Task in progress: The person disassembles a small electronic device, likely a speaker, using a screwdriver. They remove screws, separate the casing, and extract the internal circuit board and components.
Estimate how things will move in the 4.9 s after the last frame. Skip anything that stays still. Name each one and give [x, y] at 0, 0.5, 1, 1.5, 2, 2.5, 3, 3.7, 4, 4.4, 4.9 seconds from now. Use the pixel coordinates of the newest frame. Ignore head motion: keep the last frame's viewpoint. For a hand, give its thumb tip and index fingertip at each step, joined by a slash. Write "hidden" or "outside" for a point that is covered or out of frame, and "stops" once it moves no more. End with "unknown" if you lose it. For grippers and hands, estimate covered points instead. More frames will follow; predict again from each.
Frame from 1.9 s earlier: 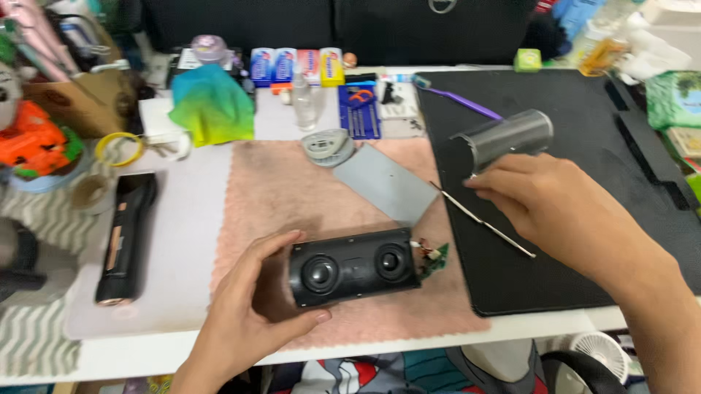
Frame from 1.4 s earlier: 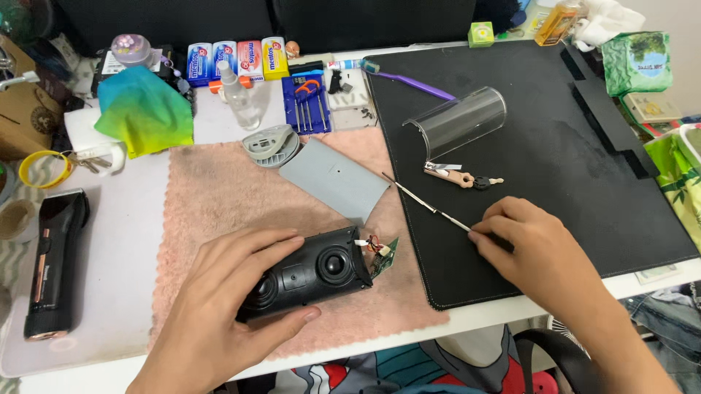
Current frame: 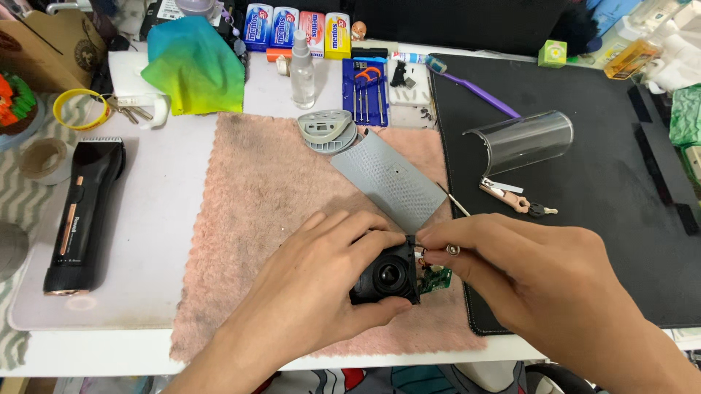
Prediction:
black speaker body with attached green circuit board: [367, 274] [374, 273] [376, 275] [378, 271] [377, 273] [378, 273] [377, 280] [379, 282] [353, 291] [359, 244] [382, 260]
small silver precision screwdriver: [440, 247] hidden hidden hidden hidden hidden hidden hidden [510, 267] [580, 290] [424, 233]
left hand: [411, 308]/[406, 243] [413, 310]/[404, 240] [411, 311]/[409, 242] [412, 307]/[402, 239] [411, 305]/[402, 242] [410, 306]/[403, 244] [413, 313]/[402, 243] [409, 319]/[398, 263] [402, 335]/[395, 273] [390, 191]/[387, 216] [399, 253]/[382, 217]
right hand: [442, 258]/[428, 238] [493, 267]/[422, 250] [480, 236]/[458, 268] [439, 230]/[435, 245] [443, 235]/[413, 230] [446, 235]/[448, 264] [427, 236]/[428, 241] [440, 246]/[457, 273] [504, 274]/[535, 288] [570, 298]/[566, 286] [439, 249]/[431, 231]

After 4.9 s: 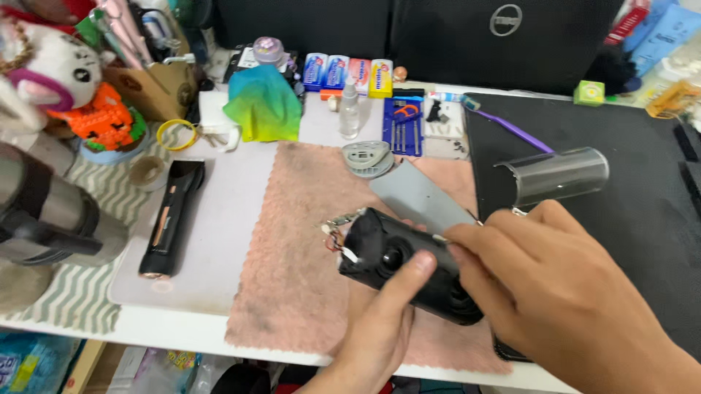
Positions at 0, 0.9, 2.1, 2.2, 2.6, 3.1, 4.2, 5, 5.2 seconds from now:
black speaker body with attached green circuit board: [407, 266] [357, 259] [366, 260] [366, 260] [351, 252] [363, 255] [372, 253] [372, 255] [379, 257]
small silver precision screwdriver: [440, 239] [382, 240] [384, 232] [383, 231] hidden hidden hidden hidden hidden
left hand: [422, 259]/[410, 231] [402, 261]/[380, 234] [409, 254]/[392, 243] [410, 257]/[392, 236] [398, 241]/[397, 239] [413, 256]/[402, 243] [432, 262]/[401, 235] [425, 264]/[398, 249] [430, 266]/[405, 251]
right hand: [456, 257]/[449, 241] [380, 259]/[452, 284] [439, 226]/[442, 272] [436, 237]/[428, 264] [374, 242]/[400, 245] [403, 234]/[395, 264] [426, 233]/[436, 246] [414, 241]/[449, 262] [417, 233]/[419, 262]

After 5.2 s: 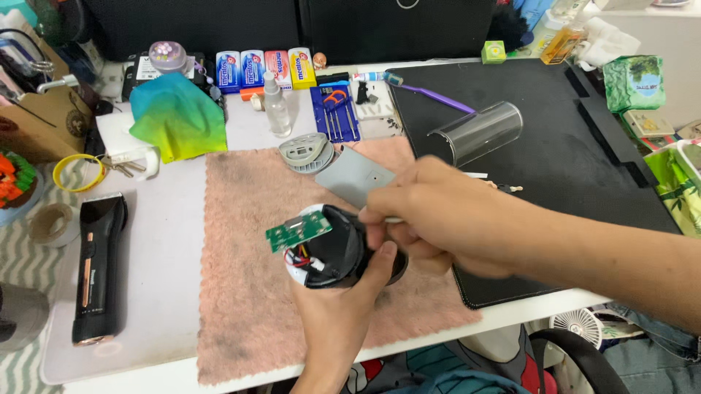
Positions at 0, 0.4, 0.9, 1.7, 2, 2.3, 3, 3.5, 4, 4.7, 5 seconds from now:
black speaker body with attached green circuit board: [340, 248] [331, 246] [333, 243] [314, 252] [317, 248] [322, 252] [318, 264] [309, 259] [306, 251] stops
small silver precision screwdriver: hidden hidden [430, 222] [358, 229] [365, 236] [370, 234] hidden hidden hidden hidden [342, 247]
left hand: [390, 244]/[363, 236] [388, 245]/[355, 226] [349, 235]/[328, 215] [335, 258]/[290, 213] [332, 250]/[300, 212] [343, 253]/[307, 214] [307, 214]/[314, 216] [291, 212]/[277, 196] [318, 269]/[304, 219] [319, 262]/[309, 221] [313, 265]/[305, 224]
right hand: [370, 216]/[378, 244] [366, 223]/[418, 238] [383, 218]/[422, 258] [391, 258]/[384, 245] [386, 264]/[378, 234] [402, 258]/[383, 249] [380, 240]/[381, 261] [397, 239]/[330, 249] [338, 264]/[373, 241] [342, 263]/[344, 220] [366, 237]/[366, 240]

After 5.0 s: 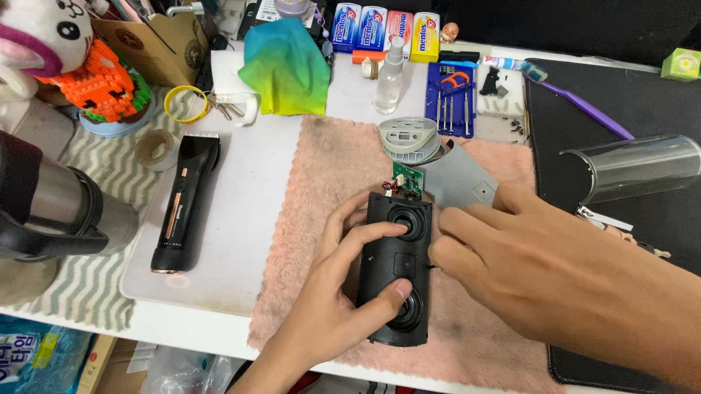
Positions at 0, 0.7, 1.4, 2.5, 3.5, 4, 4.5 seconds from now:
black speaker body with attached green circuit board: [398, 267] [404, 267] [407, 268] [404, 285] [407, 275] stops
small silver precision screwdriver: [433, 267] hidden hidden hidden [410, 258] [418, 257] [413, 261]
left hand: [402, 284]/[405, 235] [406, 280]/[408, 238] [406, 284]/[410, 243] [423, 291]/[406, 211] [430, 295]/[393, 210] stops
right hand: [466, 266]/[463, 268] [478, 243]/[477, 275] [490, 241]/[480, 273] [447, 243]/[423, 268] [440, 255]/[445, 261] [429, 268]/[433, 248] [430, 267]/[445, 265]

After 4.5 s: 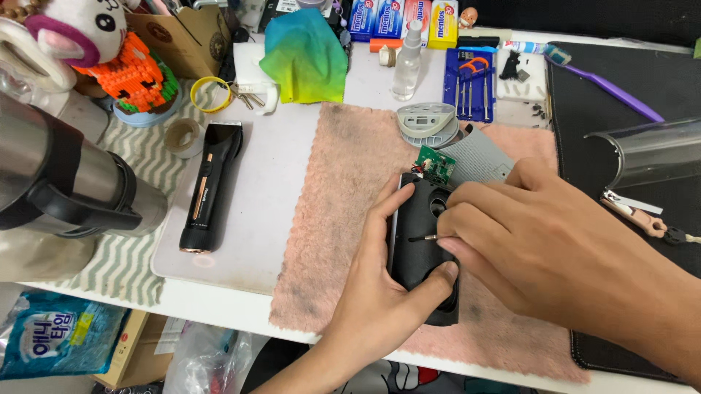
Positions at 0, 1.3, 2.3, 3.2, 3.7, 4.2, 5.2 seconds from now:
black speaker body with attached green circuit board: [423, 250] [431, 251] [403, 254] [401, 264] [408, 263] [416, 263] [414, 256]
small silver precision screwdriver: [429, 238] [429, 237] [522, 254] [482, 325] [451, 310] [458, 300] [458, 298]
left hand: [447, 268]/[412, 188] [456, 265]/[420, 190] [406, 264]/[404, 230] [425, 337]/[422, 275] [431, 332]/[431, 274] [436, 331]/[437, 275] [438, 326]/[436, 270]
right hand: [447, 242]/[462, 241] [437, 245]/[462, 239] [574, 289]/[531, 278] [487, 327]/[475, 316] [460, 320]/[532, 327] [489, 312]/[511, 322] [509, 293]/[502, 312]

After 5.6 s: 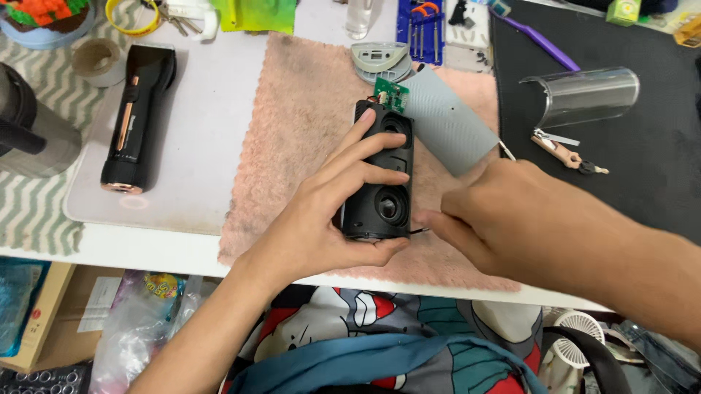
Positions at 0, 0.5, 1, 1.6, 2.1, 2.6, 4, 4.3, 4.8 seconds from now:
black speaker body with attached green circuit board: [381, 173] [383, 174] [387, 178] [386, 176] [385, 169] [393, 164] stops
left hand: [405, 243]/[407, 186] [408, 243]/[409, 189] [410, 244]/[410, 191] [409, 244]/[409, 190] [408, 239]/[408, 182] [420, 233]/[419, 175] [407, 236]/[413, 175] stops
right hand: [427, 221]/[478, 242] [470, 232]/[480, 248] [445, 232]/[475, 255] [449, 235]/[479, 255] [460, 250]/[460, 270] [437, 248]/[460, 265] [463, 224]/[472, 243] [413, 235]/[448, 228] [452, 221]/[465, 241]

